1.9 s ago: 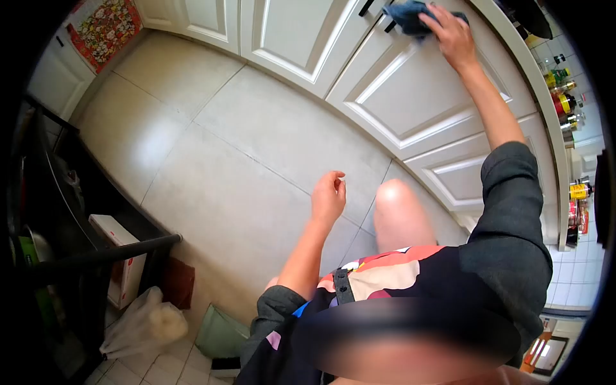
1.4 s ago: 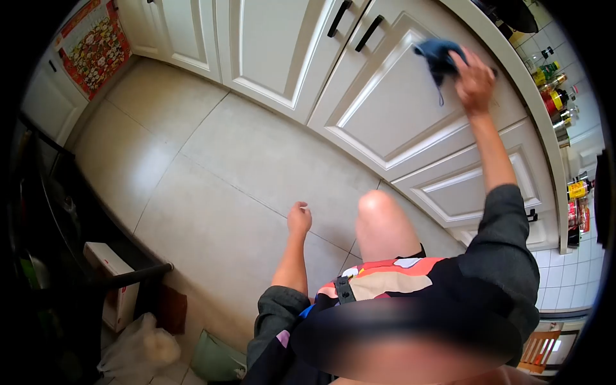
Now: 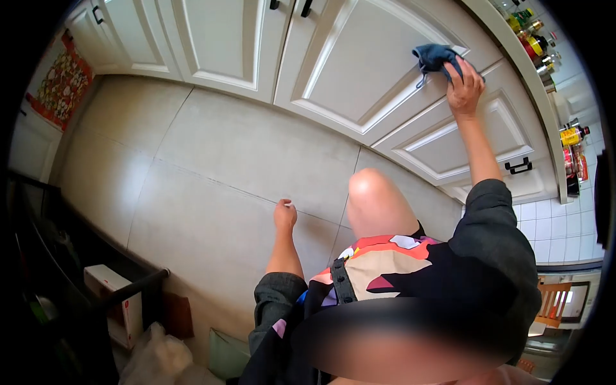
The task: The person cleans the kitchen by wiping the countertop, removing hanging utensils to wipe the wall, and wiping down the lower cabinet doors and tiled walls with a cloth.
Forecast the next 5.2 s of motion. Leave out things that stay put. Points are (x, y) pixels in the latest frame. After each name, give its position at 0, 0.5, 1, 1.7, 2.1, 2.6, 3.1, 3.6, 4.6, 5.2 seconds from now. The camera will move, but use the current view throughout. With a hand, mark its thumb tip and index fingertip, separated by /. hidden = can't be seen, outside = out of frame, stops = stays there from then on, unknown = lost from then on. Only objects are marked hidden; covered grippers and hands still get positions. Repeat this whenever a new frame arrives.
blue cleaning cloth: (439, 60) (378, 107) (334, 87) (310, 80) (316, 121) (393, 95) (413, 112) (455, 102) (439, 134) (400, 157)
left hand: (292, 206)/(288, 203) (286, 208)/(282, 205) (285, 208)/(282, 205) (285, 208)/(281, 205) (275, 220)/(271, 218) (291, 204)/(288, 201) (293, 203)/(289, 200) (287, 203)/(285, 201) (281, 215)/(278, 212) (269, 230)/(267, 228)
right hand: (453, 75)/(445, 62) (391, 112)/(381, 107) (352, 97)/(340, 91) (328, 87)/(316, 83) (333, 128)/(321, 123) (414, 104)/(400, 95) (423, 125)/(417, 116) (471, 115)/(463, 103) (434, 140)/(450, 140) (400, 167)/(401, 161)

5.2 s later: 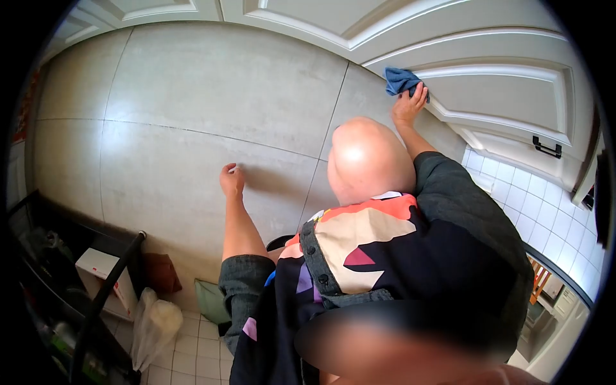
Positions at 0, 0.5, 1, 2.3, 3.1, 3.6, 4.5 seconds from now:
blue cleaning cloth: (402, 82) (441, 115) (493, 117) (539, 77) hidden hidden (226, 54)
left hand: (237, 169)/(235, 166) (235, 165)/(233, 162) (247, 138)/(246, 134) (244, 127)/(242, 124) (242, 132)/(238, 128) (243, 133)/(240, 128) (232, 187)/(229, 182)
right hand: (401, 94)/(403, 87) (435, 108)/(449, 109) (487, 107)/(494, 110) (515, 61)/(530, 63) unknown

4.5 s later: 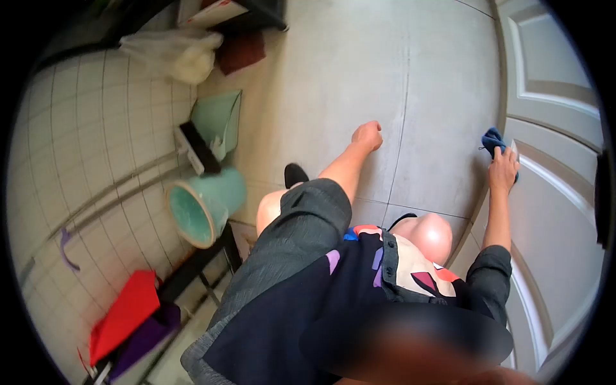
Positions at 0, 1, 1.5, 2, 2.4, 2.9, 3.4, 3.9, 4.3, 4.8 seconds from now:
blue cleaning cloth: (495, 143) (491, 145) (488, 156) (477, 108) (438, 119) (434, 127) (419, 120) (325, 137) (213, 185) (48, 198)
broom and green dustpan set: (208, 135) (208, 135) (208, 135) (188, 160) (212, 145) (280, 91) (285, 83) (286, 76) (284, 51) (284, 51)
left hand: (376, 135)/(377, 130) (330, 150)/(330, 134) (127, 208)/(111, 229) (117, 181)/(117, 176) (114, 174)/(117, 166) (166, 94)/(168, 81) (172, 82)/(175, 75) (193, 106)/(170, 84) (97, 203)/(81, 209) (81, 261)/(74, 277)
right hand: (498, 157)/(498, 151) (493, 161)/(496, 149) (495, 170)/(495, 161) (483, 125)/(484, 113) (447, 137)/(445, 123) (443, 145)/(439, 133) (432, 139)/(428, 125) (350, 149)/(336, 139) (233, 188)/(220, 183) (64, 198)/(52, 202)

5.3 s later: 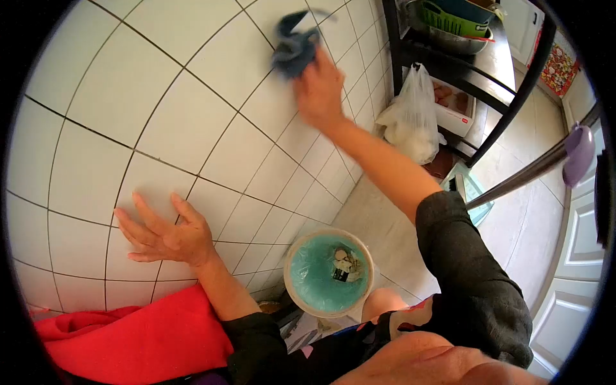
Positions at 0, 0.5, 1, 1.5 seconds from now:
blue cleaning cloth: (295, 50) (352, 28) (356, 20) (358, 34)
left hand: (171, 192)/(136, 192) (182, 187)/(151, 179) stops
right hand: (298, 80)/(299, 61) (340, 47)/(343, 38) (344, 39)/(345, 28) (350, 52)/(347, 41)

